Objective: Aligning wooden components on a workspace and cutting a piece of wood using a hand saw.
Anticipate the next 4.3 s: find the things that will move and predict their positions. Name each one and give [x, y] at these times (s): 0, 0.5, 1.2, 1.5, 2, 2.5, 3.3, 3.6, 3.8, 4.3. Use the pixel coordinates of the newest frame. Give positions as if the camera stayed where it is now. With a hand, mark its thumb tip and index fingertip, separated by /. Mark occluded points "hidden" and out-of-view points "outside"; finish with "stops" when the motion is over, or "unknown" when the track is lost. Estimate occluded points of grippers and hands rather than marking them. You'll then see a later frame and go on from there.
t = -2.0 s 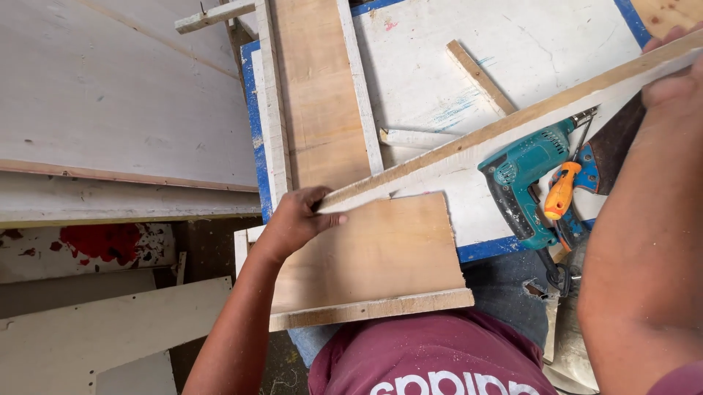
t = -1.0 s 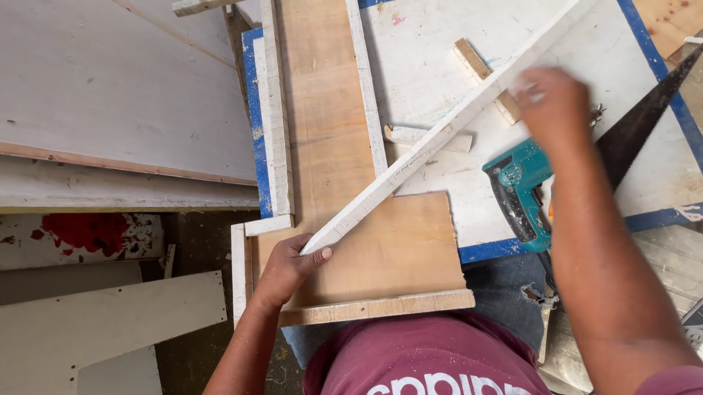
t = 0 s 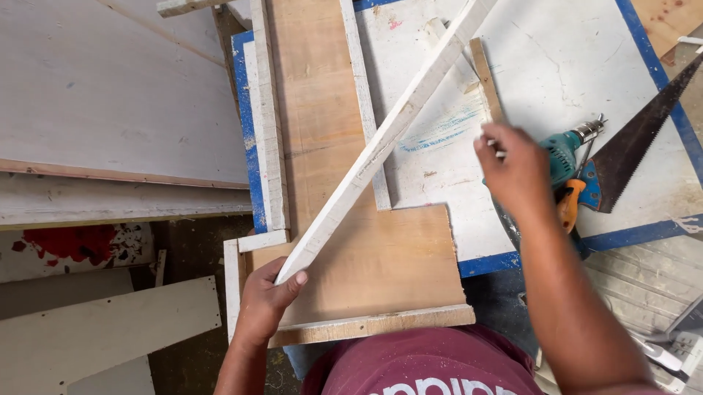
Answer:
long white-painted wooden strip: [398, 118] [453, 119] [429, 115] [419, 109] [504, 87] [523, 83] [539, 77] [539, 79] [536, 79] [526, 80]
L-shaped plywood panel with wooden edging: [327, 176] [332, 180] [336, 136] stops
short white wood offcut: [451, 57] [451, 57] [451, 57] [440, 41] [446, 53] stops
short brown wood offcut: [487, 82] [487, 82] [486, 79] [466, 33] [461, 34] stops
left hand: [306, 271]/[304, 280] [334, 268]/[336, 262] [307, 283]/[305, 292] [310, 261]/[299, 276] [360, 205]/[343, 201] [351, 167]/[347, 164] [397, 149]/[382, 147] [397, 149]/[379, 147] [399, 147]/[381, 145] [384, 149]/[381, 138]
right hand: [477, 144]/[480, 130] [387, 235]/[395, 204] [470, 116]/[497, 74] [493, 73]/[496, 52] [529, 65]/[535, 62] [552, 61]/[576, 41] [489, 107]/[481, 92] [462, 125]/[455, 103] [428, 135]/[420, 121] [418, 133]/[413, 121]

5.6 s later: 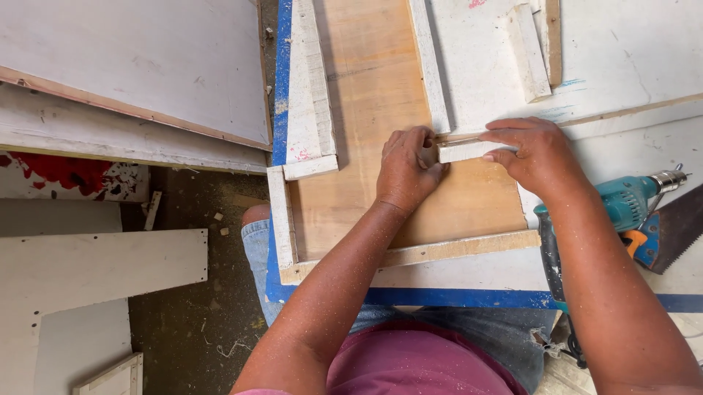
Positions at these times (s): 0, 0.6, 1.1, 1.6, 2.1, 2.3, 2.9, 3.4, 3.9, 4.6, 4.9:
long white-painted wooden strip: [599, 123] [606, 122] [609, 123] [612, 122] [601, 122] [610, 122] [626, 118] [625, 117] [621, 116] stops
left hand: [442, 167]/[431, 143] [441, 159]/[436, 144] [446, 157]/[439, 136] [441, 153]/[432, 127] [440, 153]/[442, 136] stops
right hand: [487, 153]/[483, 135] [483, 147]/[481, 125] [482, 149]/[478, 130] [481, 142]/[476, 124] [480, 144]/[470, 128] [486, 145]/[473, 126] [513, 141]/[501, 123] [510, 141]/[501, 122] [503, 143]/[495, 122] [459, 149]/[456, 128] [460, 150]/[454, 130]

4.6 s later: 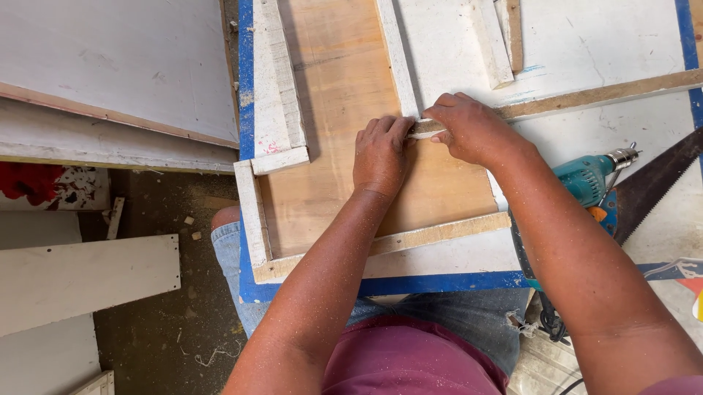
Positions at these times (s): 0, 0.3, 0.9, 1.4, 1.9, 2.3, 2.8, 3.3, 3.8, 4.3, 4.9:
long white-painted wooden strip: [579, 100] [578, 102] [576, 101] [573, 101] [582, 100] [591, 98] [591, 100] [588, 100] [596, 98] [601, 98] [607, 100]
left hand: [409, 144]/[410, 127] [408, 144]/[410, 126] [409, 142]/[411, 124] [406, 144]/[410, 125] [407, 144]/[411, 126] [408, 142]/[410, 126] [409, 141]/[396, 94] [409, 141]/[409, 99] [443, 137]/[445, 97] [446, 129]/[449, 114] [439, 130]/[447, 119]
right hand: [430, 136]/[426, 116] [431, 137]/[425, 118] [431, 136]/[423, 118] [432, 136]/[423, 117] [485, 129]/[471, 106] [481, 129]/[469, 105] [459, 131]/[450, 111] [456, 131]/[446, 114] [454, 134]/[448, 118] [593, 254]/[610, 236] [595, 286]/[604, 260]

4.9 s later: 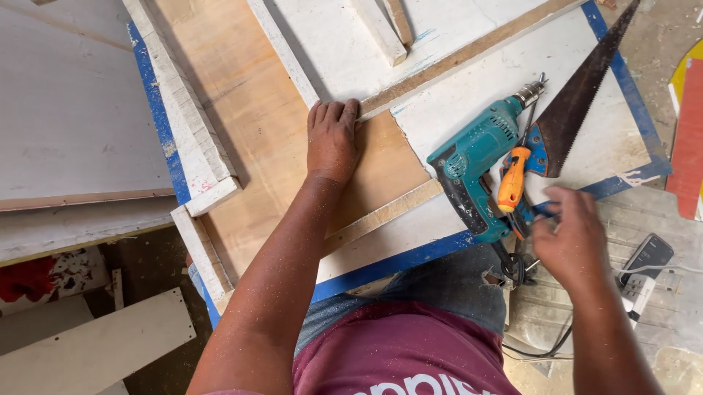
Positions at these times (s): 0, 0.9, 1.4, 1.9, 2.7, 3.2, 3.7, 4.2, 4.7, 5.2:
long white-painted wooden strip: [483, 46] [480, 48] [469, 50] [459, 56] [453, 58] [453, 60] [449, 60] [449, 60] [456, 56] [450, 55]
hand saw with blue and orange handle: [562, 123] [598, 111] [639, 127] [451, 143] [421, 148] [419, 149] [420, 150] [420, 150] [417, 147] [415, 139]
left hand: [351, 121]/[355, 109] [349, 125]/[355, 109] [342, 124]/[370, 94] [343, 124]/[372, 93] [345, 126]/[371, 93] [353, 122]/[347, 89] [285, 132]/[282, 105] [324, 147]/[308, 115] [380, 103]/[383, 90] [377, 106]/[379, 90]
right hand: [539, 224]/[542, 195] [562, 201]/[613, 155] [595, 210]/[635, 186] [490, 239]/[496, 194] [464, 241]/[468, 195] [460, 237]/[460, 192] [462, 236]/[463, 192] [459, 232]/[459, 188] [459, 237]/[458, 193] [455, 225]/[453, 181]

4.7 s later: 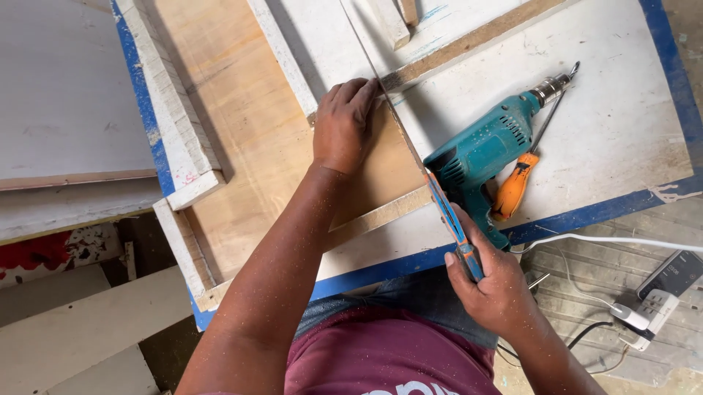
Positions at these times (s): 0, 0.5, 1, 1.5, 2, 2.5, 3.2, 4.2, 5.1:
long white-painted wooden strip: [461, 46] [456, 43] [453, 47] [452, 46] [454, 44] [453, 44] [453, 44] [448, 45] [492, 33]
hand saw with blue and orange handle: [413, 148] [410, 139] [407, 142] [405, 141] [411, 150] [421, 129] [411, 144] [398, 128] [444, 155]
right hand: [450, 255]/[453, 204] [446, 242]/[449, 191] [439, 243]/[442, 191] [436, 245]/[440, 194] [446, 258]/[449, 204] [451, 236]/[462, 182] [448, 247]/[452, 194] [434, 231]/[437, 177] [462, 278]/[477, 235]

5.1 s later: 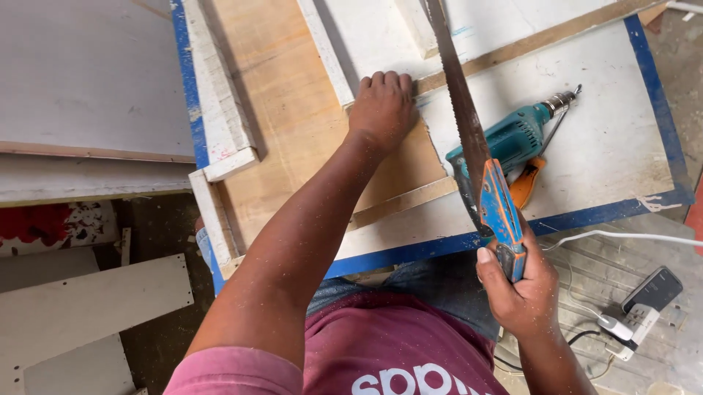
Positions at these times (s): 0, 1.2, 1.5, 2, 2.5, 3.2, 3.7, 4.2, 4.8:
long white-painted wooden strip: [516, 50] [332, 34] [317, 47] [326, 36] [337, 29] [360, 30] [383, 30] [375, 35] [396, 8]
L-shaped plywood panel with wooden edging: [297, 110] [297, 110] [297, 110] [297, 110] [297, 110] [334, 107] [360, 100] [359, 95] [359, 95]
short white wood offcut: [417, 24] [417, 24] [417, 24] [417, 24] [417, 24] [417, 24] [434, 2] [429, 5] [429, 5]
short brown wood offcut: [433, 13] [433, 13] [433, 13] [433, 13] [433, 13] [433, 13] outside outside outside
hand saw with blue and orange handle: [475, 143] [287, 174] [278, 177] [312, 173] [299, 186] [562, 65] [593, 46] [567, 68] [351, 169]
teal electric drill: [509, 143] [509, 143] [509, 143] [509, 143] [509, 143] [518, 129] [544, 107] [530, 106] [531, 109]
orange-handled screwdriver: [526, 179] [526, 179] [526, 179] [526, 179] [526, 179] [580, 193] [635, 172] [615, 162] [615, 162]
left hand: [411, 100]/[400, 92] [232, 153]/[223, 157] [224, 137]/[233, 153] [230, 135]/[230, 161] [244, 146]/[238, 166] [281, 169]/[270, 159] [309, 161]/[297, 149] [308, 127]/[290, 141] [294, 129]/[290, 145]
right hand: [484, 251]/[497, 215] [345, 264]/[340, 214] [333, 252]/[329, 208] [364, 269]/[366, 213] [359, 274]/[354, 220] [528, 156]/[560, 128] [575, 134]/[610, 115] [530, 164]/[567, 130] [400, 249]/[401, 204]

